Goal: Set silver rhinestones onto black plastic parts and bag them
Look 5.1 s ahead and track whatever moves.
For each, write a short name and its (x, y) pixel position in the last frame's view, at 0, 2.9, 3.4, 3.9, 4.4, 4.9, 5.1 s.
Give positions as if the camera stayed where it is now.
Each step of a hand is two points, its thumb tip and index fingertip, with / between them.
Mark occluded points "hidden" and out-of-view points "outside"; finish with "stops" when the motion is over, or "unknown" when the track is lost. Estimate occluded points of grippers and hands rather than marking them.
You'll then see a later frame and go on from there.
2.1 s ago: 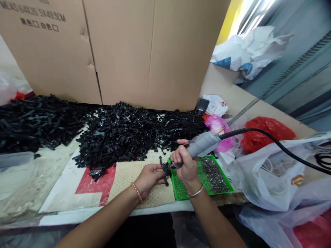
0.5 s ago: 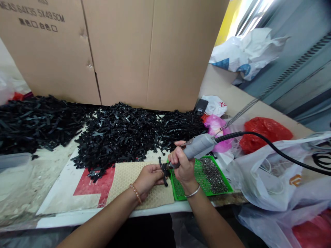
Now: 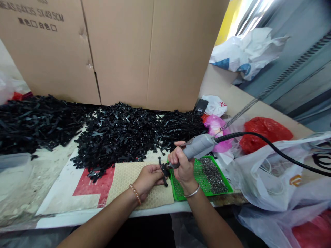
black plastic part assembly: (163, 171) outside hidden hidden hidden hidden hidden
left hand: (170, 174)/(169, 170) outside outside outside outside outside outside

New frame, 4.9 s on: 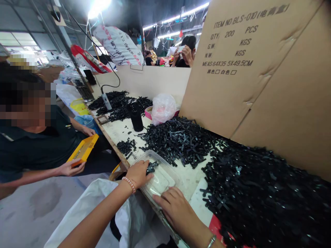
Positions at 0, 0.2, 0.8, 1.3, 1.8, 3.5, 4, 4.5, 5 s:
white woven sack: (98, 217) (98, 217) (98, 217) (98, 217) (98, 217) (98, 217) (98, 217) (102, 232) (115, 233)
small bunch of black plastic parts: (152, 167) (153, 167) (151, 168) (152, 166) (145, 169) stops
black plastic strip: hidden hidden hidden hidden hidden hidden (162, 159) (67, 187) hidden
left hand: (151, 174)/(150, 161) (152, 173)/(151, 160) (146, 170)/(147, 159) (152, 166)/(154, 155) (134, 173)/(132, 163) (171, 154)/(169, 147) (165, 155)/(165, 153) (84, 186)/(80, 186) (78, 217)/(75, 227)
right hand: (161, 210)/(153, 199) (171, 188)/(165, 178) (168, 163)/(169, 159) (176, 158)/(173, 153) (151, 165)/(148, 163) unknown

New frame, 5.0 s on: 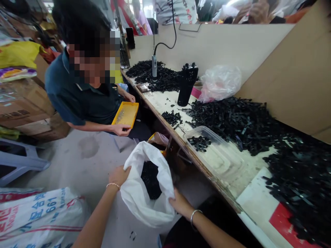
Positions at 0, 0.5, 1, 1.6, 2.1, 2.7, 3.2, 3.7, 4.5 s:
white woven sack: (148, 186) (154, 178) (169, 182) (213, 192) stops
left hand: (130, 165)/(127, 171) (132, 159)/(130, 165) unknown
right hand: (171, 197)/(170, 185) (182, 182)/(179, 176) (191, 209)/(188, 192) unknown

